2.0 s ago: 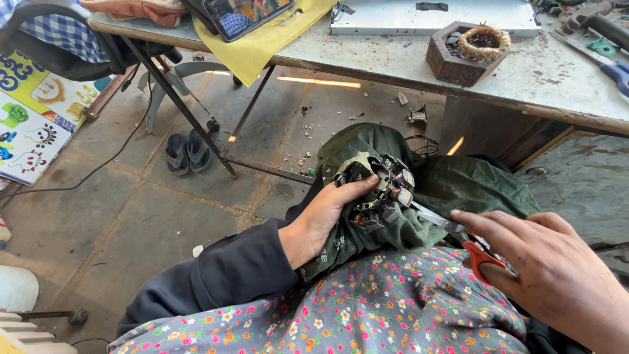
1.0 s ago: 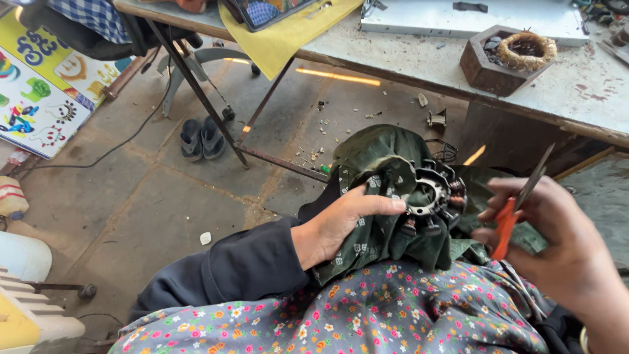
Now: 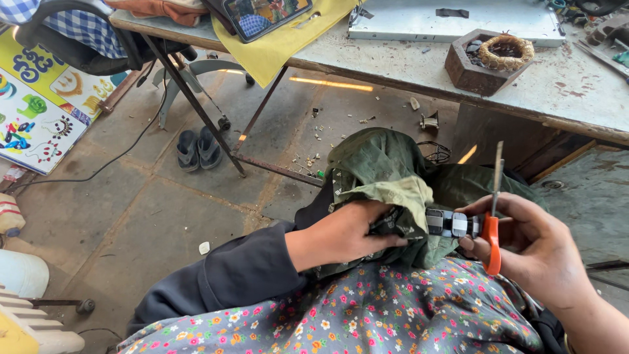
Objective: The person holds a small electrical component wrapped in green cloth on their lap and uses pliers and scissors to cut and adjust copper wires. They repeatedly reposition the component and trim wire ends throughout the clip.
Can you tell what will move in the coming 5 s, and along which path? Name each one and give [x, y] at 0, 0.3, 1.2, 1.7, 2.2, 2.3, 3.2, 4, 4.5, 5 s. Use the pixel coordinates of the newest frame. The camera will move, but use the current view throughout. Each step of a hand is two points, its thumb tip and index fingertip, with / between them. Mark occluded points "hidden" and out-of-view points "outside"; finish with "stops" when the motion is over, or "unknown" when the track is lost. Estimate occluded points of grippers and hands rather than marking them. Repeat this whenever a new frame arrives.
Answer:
motor stator with copper coils: [447, 223] [457, 209] [427, 209] [407, 202] [403, 216] [404, 221] [406, 238] [401, 220] [399, 208] [398, 205]
green patterned cloth: [388, 218] [397, 221] [382, 230] [364, 227] [362, 231] [363, 234] [368, 245] [362, 232] [359, 227] [356, 228]
orange-handled scissors: [492, 221] [496, 216] [485, 230] [489, 247] [490, 284] [490, 289] [465, 304] [450, 285] [445, 274] [440, 271]
left hand: [401, 246]/[409, 198] [401, 240]/[413, 188] [396, 218]/[404, 193] [376, 193]/[381, 180] [380, 195]/[382, 189] [383, 199]/[385, 192] [400, 215]/[393, 212] [383, 191]/[385, 195] [369, 180]/[378, 182] [366, 177]/[378, 183]
right hand: [466, 245]/[469, 211] [475, 230]/[477, 208] [463, 262]/[463, 201] [485, 280]/[482, 202] [497, 310]/[462, 244] [495, 315]/[459, 249] [480, 333]/[435, 270] [456, 311]/[429, 247] [444, 298]/[421, 236] [425, 291]/[422, 236]

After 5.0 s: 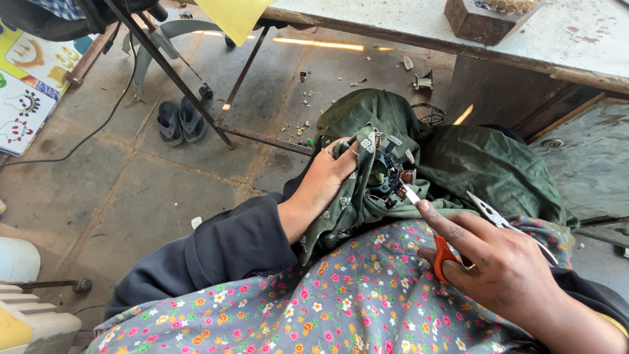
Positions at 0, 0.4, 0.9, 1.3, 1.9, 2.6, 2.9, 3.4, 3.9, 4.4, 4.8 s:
motor stator with copper coils: [392, 172] [391, 172] [395, 176] [400, 170] [400, 161] [391, 158] [391, 156] [398, 163] [407, 171] [405, 199] [404, 198]
green patterned cloth: [349, 199] [348, 200] [350, 203] [355, 202] [357, 201] [351, 198] [351, 202] [357, 197] [361, 204] [357, 215] [355, 215]
orange-handled scissors: [438, 238] [439, 237] [441, 240] [451, 251] [446, 233] [446, 236] [442, 245] [458, 233] [459, 233] [463, 256] [457, 256]
left hand: [357, 144]/[370, 150] [359, 144]/[373, 153] [363, 145]/[378, 157] [371, 162]/[371, 151] [363, 149]/[370, 144] [352, 144]/[372, 152] [359, 148]/[376, 155] [362, 148]/[375, 147] [374, 159]/[377, 154] [383, 175]/[383, 170] [379, 171]/[385, 165]
right hand: [423, 259]/[419, 203] [425, 256]/[423, 207] [434, 259]/[428, 213] [448, 290]/[432, 211] [433, 267]/[433, 198] [431, 269]/[425, 203] [438, 269]/[415, 208] [456, 260]/[440, 193] [466, 264]/[443, 199] [450, 278]/[435, 231] [441, 275]/[431, 235]

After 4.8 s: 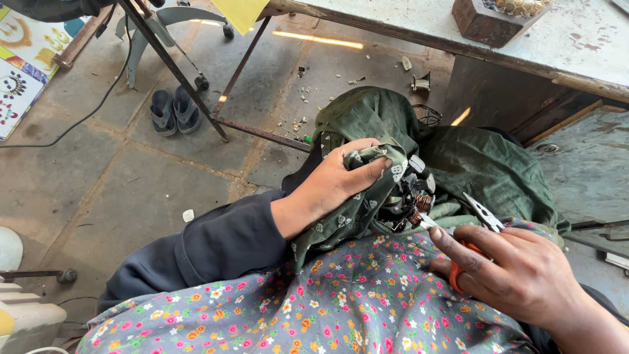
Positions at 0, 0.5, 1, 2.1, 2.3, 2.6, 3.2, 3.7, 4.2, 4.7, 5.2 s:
motor stator with copper coils: [408, 194] [414, 200] [408, 183] [424, 203] [422, 198] [415, 204] [425, 203] [430, 201] [394, 181] [408, 180] [425, 175]
green patterned cloth: [358, 208] [355, 215] [359, 204] [367, 223] [365, 218] [359, 216] [381, 210] [382, 211] [338, 215] [358, 209] [373, 209]
orange-handled scissors: [458, 255] [462, 270] [463, 249] [517, 242] [558, 184] [621, 101] hidden hidden outside stops
left hand: [384, 165]/[391, 160] [390, 162]/[400, 173] [380, 149]/[385, 156] [406, 181]/[401, 175] [401, 176]/[398, 171] [392, 171]/[390, 169] [406, 200]/[398, 177] [401, 203]/[397, 175] [368, 152]/[371, 148] [372, 147]/[377, 149] [398, 178]/[390, 159]
right hand: [440, 272]/[434, 232] [448, 275]/[437, 247] [452, 269]/[443, 211] [485, 262]/[515, 183] [518, 210]/[570, 158] [578, 136]/[590, 98] [533, 141]/[528, 119] [517, 138]/[522, 109] [440, 188]/[435, 176] [453, 184]/[442, 179] [440, 189]/[451, 176]

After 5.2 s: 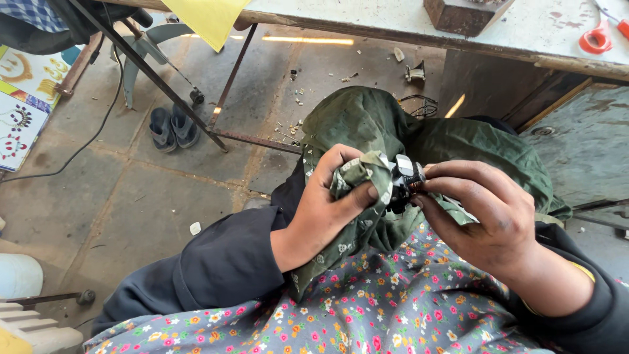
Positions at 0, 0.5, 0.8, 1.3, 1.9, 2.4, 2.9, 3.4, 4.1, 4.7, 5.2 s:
motor stator with copper coils: [403, 183] [396, 198] [392, 202] [395, 199] [380, 170] [390, 174] [376, 164] [370, 152] [367, 147] [353, 138] [344, 127]
green patterned cloth: [356, 221] [344, 227] [337, 226] [342, 221] [336, 211] [348, 213] [340, 208] [334, 201] [333, 198] [324, 195] [324, 191]
metal needle-nose pliers: [457, 208] [457, 208] [457, 208] [457, 208] [457, 208] [457, 208] [457, 208] [457, 208] [476, 220] [602, 180] hidden
left hand: [376, 188]/[368, 169] [368, 186]/[362, 176] [358, 175]/[362, 174] [358, 168]/[370, 163] [358, 156]/[366, 152] [357, 162]/[361, 159] [345, 150]/[350, 154] [333, 140]/[340, 141] [331, 138]/[340, 139] [318, 133]/[334, 132] [308, 122]/[323, 127]
right hand: [420, 195]/[428, 182] [427, 203]/[426, 166] [425, 199]/[414, 172] [430, 206]/[423, 190] [425, 199]/[417, 177] [435, 195]/[435, 186] [448, 203]/[448, 181] [498, 224]/[501, 210] [484, 235]/[493, 212] [588, 182]/[573, 174] [536, 292]/[536, 263]

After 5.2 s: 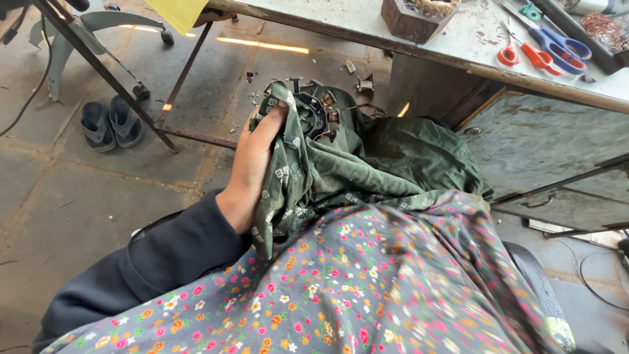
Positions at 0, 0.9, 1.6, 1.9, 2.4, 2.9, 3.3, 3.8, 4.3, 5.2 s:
motor stator with copper coils: [313, 111] [342, 131] [347, 146] [360, 161] [361, 164] [365, 173] [367, 178] [369, 181] [354, 150] [320, 128]
green patterned cloth: [295, 172] [318, 185] [312, 188] [318, 194] [315, 198] [319, 202] [325, 198] [322, 198] [316, 182] [288, 181]
metal needle-nose pliers: hidden hidden [481, 126] [412, 179] [397, 199] [393, 199] [391, 209] [402, 176] [408, 212] [452, 176]
left hand: [279, 104]/[293, 111] [303, 121]/[310, 125] [313, 132]/[322, 131] [325, 145]/[331, 139] [328, 146]/[335, 143] [337, 159]/[340, 146] [351, 168]/[345, 153] [356, 173]/[352, 152] [338, 146]/[326, 121] [295, 125]/[292, 99]
right hand: [474, 265]/[473, 240] [450, 235]/[456, 219] [474, 168]/[466, 166] [417, 223]/[402, 208] [410, 241]/[391, 217] [411, 243]/[388, 228] [407, 251]/[401, 255] [429, 222]/[421, 232] [426, 245]/[424, 228] [443, 214]/[438, 215]

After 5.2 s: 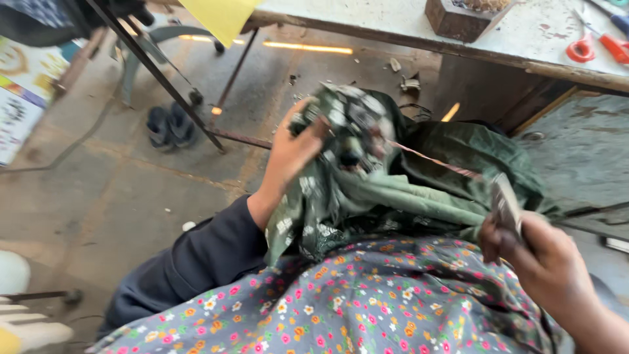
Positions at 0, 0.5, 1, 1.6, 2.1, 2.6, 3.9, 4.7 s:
motor stator with copper coils: [359, 138] [421, 195] [349, 144] [354, 134] [388, 160] [403, 184] [408, 194] [411, 170]
green patterned cloth: [324, 192] [372, 213] [333, 183] [332, 182] [348, 205] [351, 217] [359, 221] [367, 197]
metal needle-nose pliers: [507, 209] [584, 166] [590, 168] [596, 169] [481, 202] [456, 219] [453, 215] [499, 160]
left hand: [333, 135]/[330, 108] [386, 194]/[384, 160] [339, 139]/[332, 113] [329, 128]/[317, 114] [363, 146]/[365, 145] [380, 164]/[381, 161] [397, 176]/[392, 166] [400, 158]/[390, 133]
right hand: [497, 233]/[491, 234] [566, 191]/[555, 201] [551, 238]/[549, 219] [591, 195]/[571, 179] [484, 226]/[470, 214] [459, 246]/[438, 221] [458, 233]/[454, 226] [497, 185]/[494, 183]

